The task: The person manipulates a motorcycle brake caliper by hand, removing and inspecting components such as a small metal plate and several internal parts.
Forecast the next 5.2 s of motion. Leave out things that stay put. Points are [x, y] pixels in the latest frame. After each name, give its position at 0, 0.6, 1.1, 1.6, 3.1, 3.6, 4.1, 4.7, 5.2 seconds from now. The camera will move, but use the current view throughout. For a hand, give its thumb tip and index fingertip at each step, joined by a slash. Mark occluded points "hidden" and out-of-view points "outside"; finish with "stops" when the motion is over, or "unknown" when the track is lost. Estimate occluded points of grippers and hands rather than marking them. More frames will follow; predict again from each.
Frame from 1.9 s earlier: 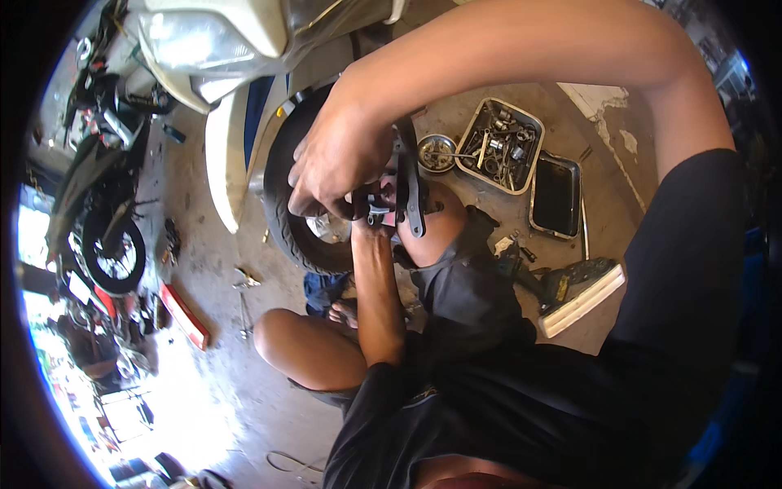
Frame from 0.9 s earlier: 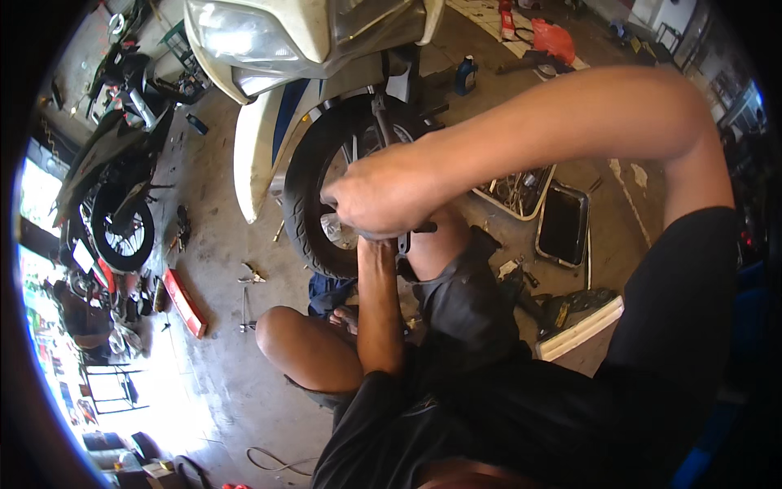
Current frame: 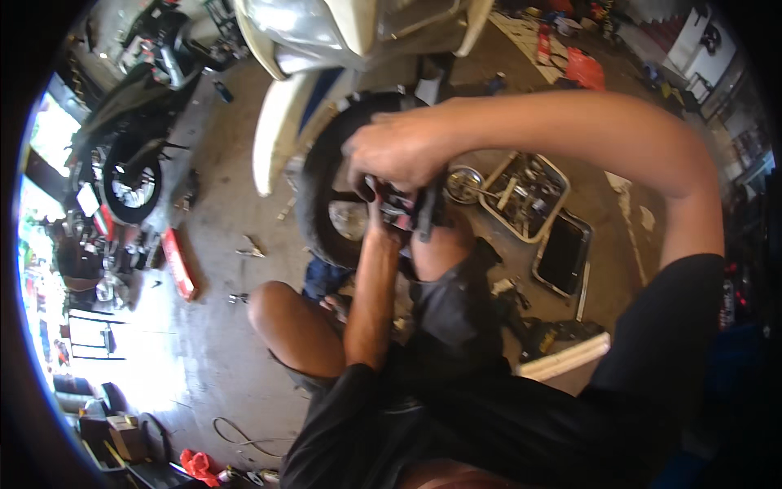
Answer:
brake caliper with mounting bracket: [413, 213] [406, 213] [407, 213] [420, 221] [418, 218] [431, 220] [435, 221] [431, 223] [419, 223]
red T-handle piston spreader tool: [389, 205] [389, 208] [391, 203] [399, 214] [401, 204] [417, 206] [415, 208] [406, 211] [407, 200]
left hand: [372, 175]/[406, 165] [361, 174]/[392, 166] [368, 182]/[395, 173] [378, 183]/[403, 178] [431, 241]/[419, 184] [444, 235]/[433, 189] [447, 239]/[438, 184] [446, 241]/[427, 176] [428, 235]/[414, 186]
right hand: [389, 184]/[375, 188] [396, 187]/[382, 191] [388, 185]/[365, 191] [394, 202]/[373, 204] [408, 208]/[396, 176] [427, 207]/[417, 179] [421, 201]/[384, 163] [416, 213]/[388, 176] [408, 202]/[374, 165]

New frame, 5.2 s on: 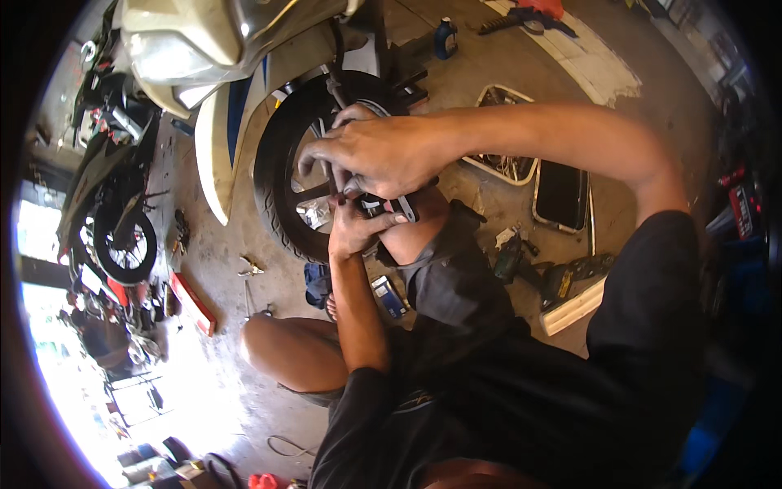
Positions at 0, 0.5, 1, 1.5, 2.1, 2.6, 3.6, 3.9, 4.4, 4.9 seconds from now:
brake caliper with mounting bracket: [386, 204] [403, 198] [403, 201] [390, 205] [410, 196] [406, 198] [406, 185] [419, 182] [422, 182] [426, 177]
left hand: [397, 215]/[371, 167] [420, 221]/[372, 146] [418, 220]/[376, 153] [403, 218]/[360, 170] [426, 211]/[377, 146] [424, 219]/[390, 161] [426, 213]/[370, 137] [434, 207]/[388, 136] [435, 205]/[371, 133] [430, 205]/[391, 148]
right hand: [356, 190]/[308, 165] [369, 194]/[315, 170] [373, 191]/[323, 161] [363, 196]/[315, 169] [383, 181]/[332, 160] [376, 193]/[328, 169] [376, 198]/[312, 169] [382, 183]/[314, 160] [382, 191]/[327, 168] [383, 191]/[326, 158]

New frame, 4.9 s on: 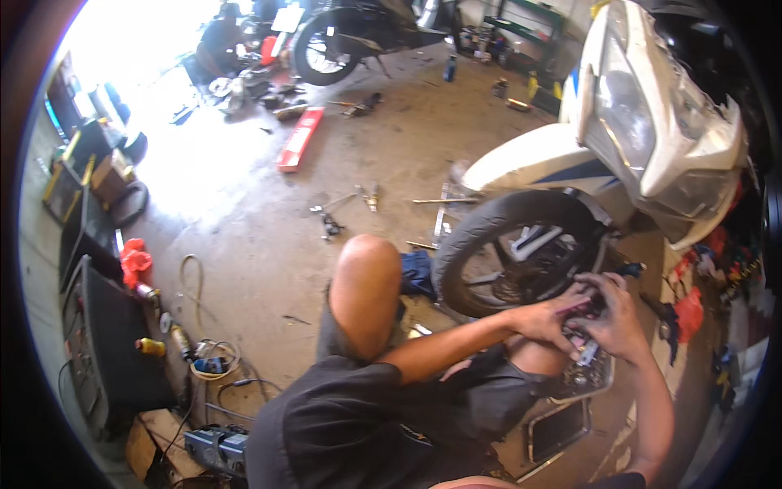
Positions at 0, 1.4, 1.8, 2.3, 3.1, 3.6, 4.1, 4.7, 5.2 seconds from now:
left hand: [569, 358]/[585, 306] [575, 362]/[611, 296] [572, 365]/[610, 301] [573, 365]/[610, 291] [574, 366]/[613, 300] [572, 365]/[610, 290] [578, 359]/[601, 296] [573, 368]/[605, 297] [576, 364]/[603, 303]

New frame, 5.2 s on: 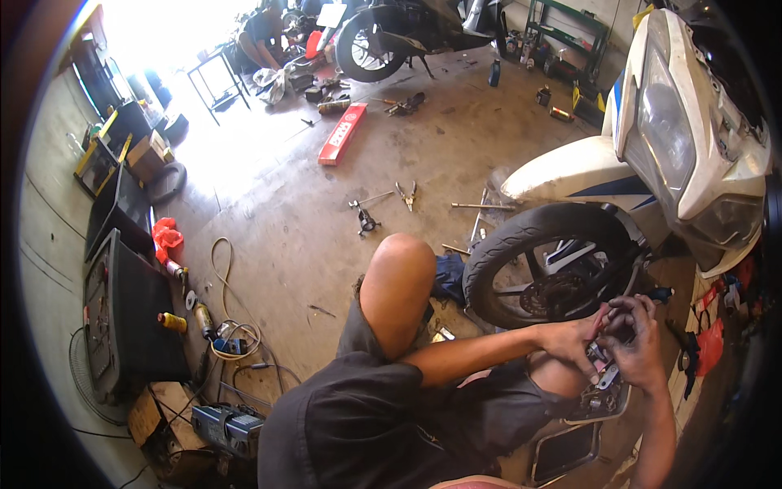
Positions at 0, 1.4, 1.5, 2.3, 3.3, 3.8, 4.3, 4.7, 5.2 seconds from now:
brake caliper with mounting bracket: [605, 364] [600, 365] [600, 365] [584, 357] [594, 349] [599, 335] [604, 323] [634, 333] [639, 345]
red T-handle piston spreader tool: [605, 329] [595, 330] [593, 329] [588, 324] [625, 322] [623, 389] [541, 422] hidden hidden
left hand: [590, 383]/[624, 322] [583, 383]/[625, 314] [585, 383]/[624, 314] [578, 370]/[599, 330] [584, 379]/[611, 320] [586, 365]/[610, 298] [589, 349]/[603, 279] [627, 375]/[637, 306] [629, 389]/[648, 317]
right hand: [603, 347]/[613, 302] [598, 349]/[612, 300] [600, 350]/[614, 301] [596, 339]/[602, 303] [634, 326]/[636, 291] [621, 384]/[622, 373] [539, 423]/[546, 417] [534, 419]/[538, 417] [627, 396]/[643, 392]

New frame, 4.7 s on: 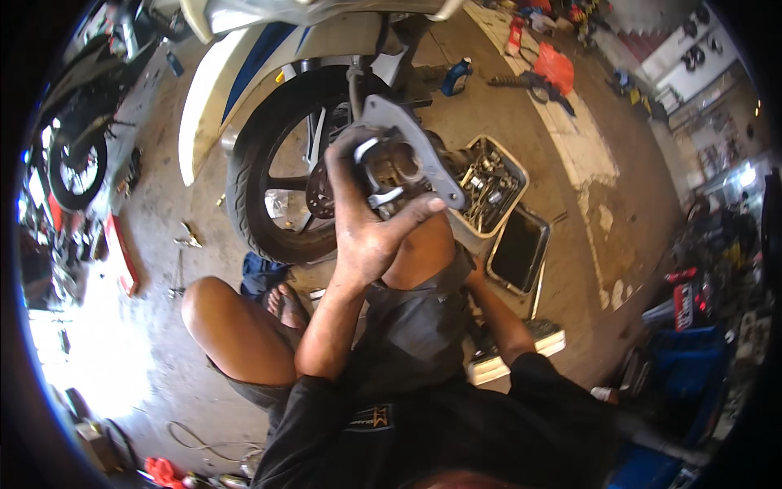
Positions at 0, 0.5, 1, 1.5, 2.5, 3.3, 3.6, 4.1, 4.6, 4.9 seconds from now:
brake caliper with mounting bracket: [401, 161] [421, 165] [430, 163] [414, 152] [355, 128] [437, 132] [436, 135] [465, 156] [450, 157] [454, 160]
small steel wrench: hidden hidden hidden hidden hidden [471, 233] [524, 235] [518, 218] [508, 232] [487, 222]
left hand: [446, 205]/[373, 133] [469, 211]/[397, 131] [464, 216]/[393, 121] [339, 158]/[347, 119] [340, 69]/[386, 64] [391, 91]/[437, 86] [388, 94]/[438, 83] [382, 103]/[443, 85] [370, 113]/[417, 83] [410, 147]/[407, 92]
right hand: [459, 261]/[460, 255] [493, 194]/[508, 172] [427, 162]/[461, 134] [403, 153]/[435, 123] [449, 273]/[450, 274] [460, 238]/[470, 239] [515, 243]/[533, 200] [452, 210]/[522, 147] [459, 207]/[505, 138] [472, 209]/[492, 150]

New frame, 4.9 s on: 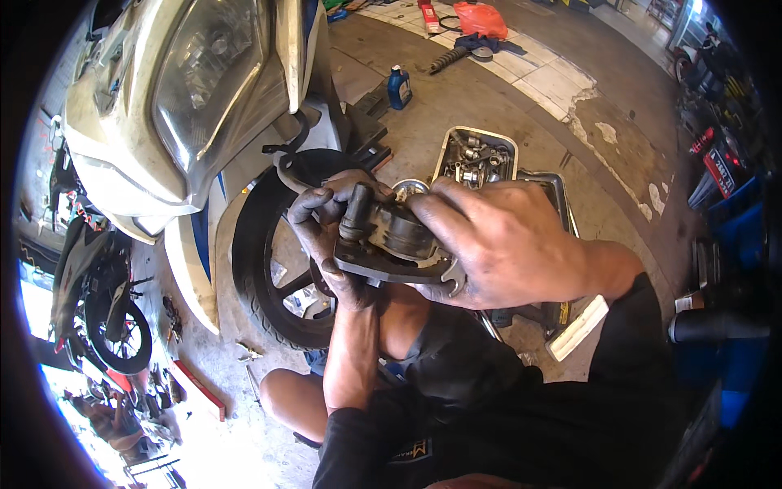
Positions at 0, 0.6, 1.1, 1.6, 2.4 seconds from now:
brake caliper with mounting bracket: [391, 238] [350, 218] [366, 205] [386, 197] [369, 190]
small steel wrench: [456, 276] [431, 264] [525, 269] hidden hidden
small flat grey piece: hidden hidden [511, 272] [511, 272] [489, 241]
left hand: [330, 273]/[322, 188] [316, 231]/[331, 181] [284, 210]/[299, 178] [301, 204]/[324, 169] [296, 193]/[329, 158]
right hand: [437, 268]/[426, 202] [433, 246]/[420, 174] [525, 268]/[529, 262] [505, 273]/[518, 271] [497, 234]/[495, 221]

